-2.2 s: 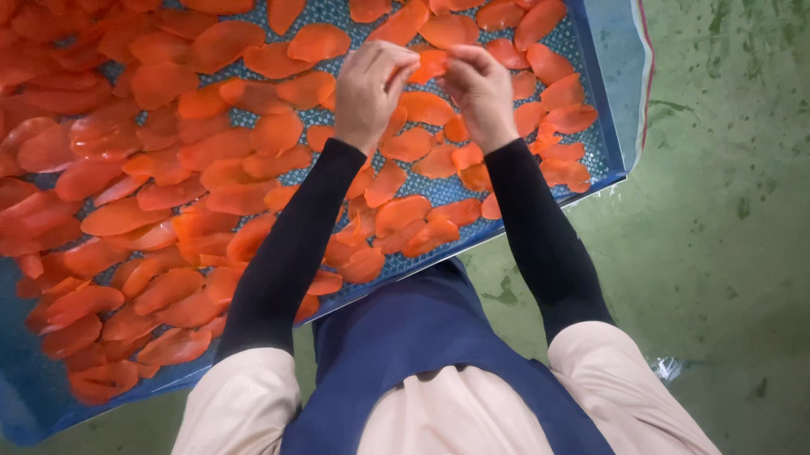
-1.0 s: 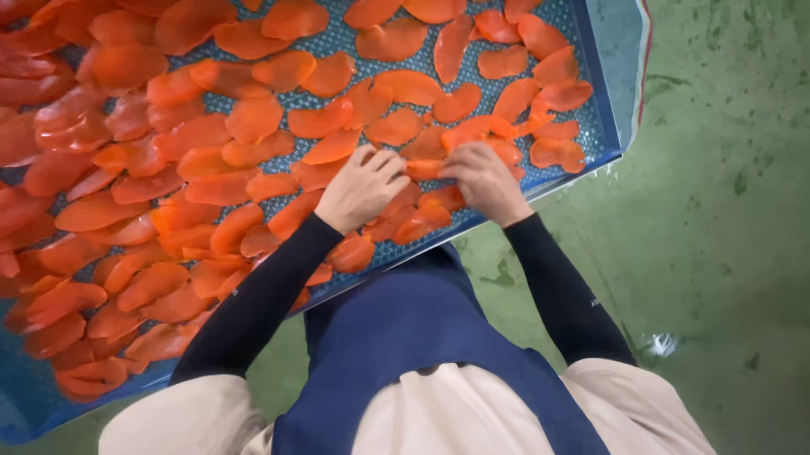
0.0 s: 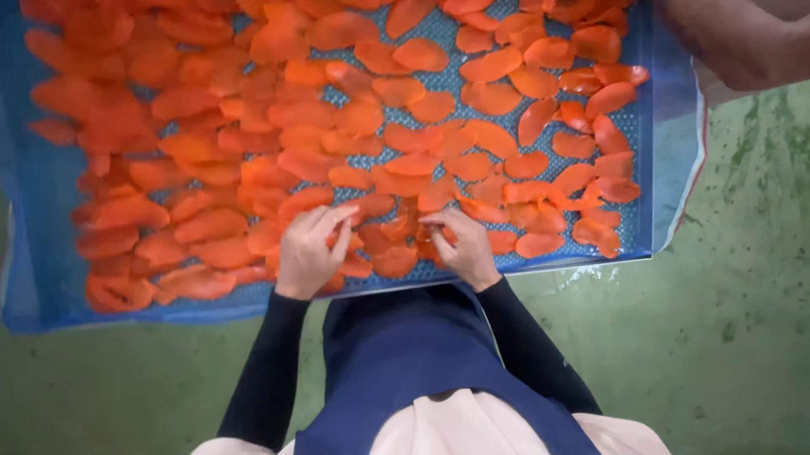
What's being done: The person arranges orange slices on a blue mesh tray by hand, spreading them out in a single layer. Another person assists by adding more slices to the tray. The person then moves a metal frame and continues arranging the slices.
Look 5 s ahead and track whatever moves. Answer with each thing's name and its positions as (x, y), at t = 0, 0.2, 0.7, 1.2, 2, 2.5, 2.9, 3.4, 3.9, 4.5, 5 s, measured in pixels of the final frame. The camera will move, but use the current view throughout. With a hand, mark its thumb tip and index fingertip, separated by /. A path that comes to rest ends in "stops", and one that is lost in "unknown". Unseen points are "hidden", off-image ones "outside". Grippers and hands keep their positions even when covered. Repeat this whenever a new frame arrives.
left hand: (348, 222)/(356, 209) (339, 244)/(348, 233) (406, 347)/(413, 343) (409, 375)/(416, 367) (238, 339)/(235, 322) (264, 220)/(242, 212) (288, 236)/(273, 242) (264, 239)/(256, 242) (263, 242)/(258, 241) (265, 239)/(240, 225) (259, 241)/(248, 234)
right hand: (431, 228)/(422, 222) (438, 249)/(429, 250) (497, 326)/(489, 326) (479, 350)/(472, 352) (390, 328)/(380, 328) (539, 216)/(551, 202) (546, 196)/(546, 197) (545, 209)/(542, 214) stops

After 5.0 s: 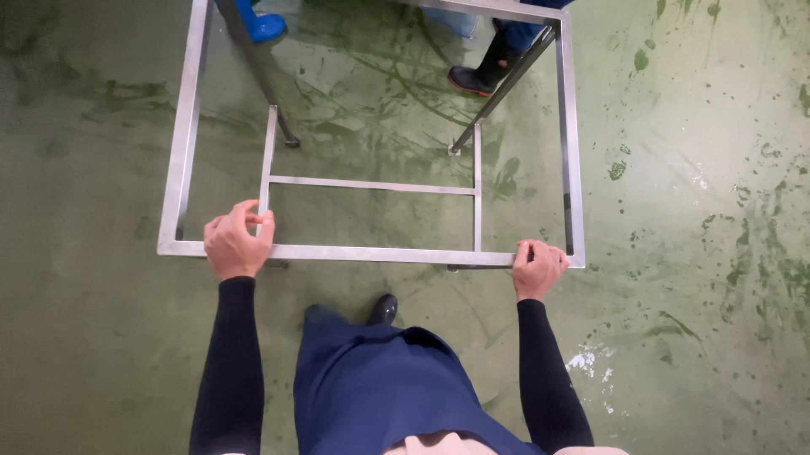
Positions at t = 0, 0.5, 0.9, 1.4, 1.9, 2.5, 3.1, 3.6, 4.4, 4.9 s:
left hand: (264, 212)/(255, 204) (261, 209)/(259, 206) (263, 212)/(262, 209) (243, 211)/(239, 199) (305, 295)/(308, 294) (353, 340)/(361, 325) (324, 332)/(332, 314) (289, 333)/(306, 311) (404, 181)/(380, 129) (404, 125)/(377, 103)
right hand: (526, 240)/(523, 246) (507, 251)/(525, 240) (507, 251)/(522, 241) (501, 259)/(520, 245) (416, 300)/(412, 305) (383, 329)/(376, 324) (360, 322)/(356, 318) (322, 317)/(321, 313) (425, 212)/(439, 188) (453, 129)/(476, 111)

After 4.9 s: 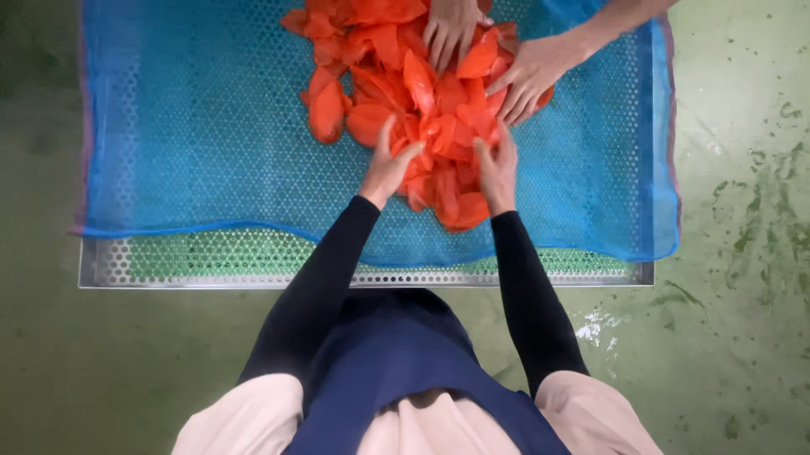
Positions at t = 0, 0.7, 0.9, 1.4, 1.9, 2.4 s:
orange slice: hidden (356, 104) (280, 133) (179, 196) (126, 171) (126, 158)
orange slice: hidden hidden (307, 163) (224, 177) (193, 203) (183, 218)
orange slice: hidden hidden hidden (302, 162) (302, 165) (228, 205)
left hand: (424, 141)/(392, 113) (401, 145)/(399, 116) (319, 168)/(324, 157) (220, 208)/(230, 178) (195, 205)/(191, 197) (164, 203)/(145, 204)
right hand: (475, 138)/(499, 116) (500, 140)/(507, 104) (421, 146)/(434, 111) (301, 184)/(295, 159) (301, 186)/(308, 156) (304, 163)/(308, 131)

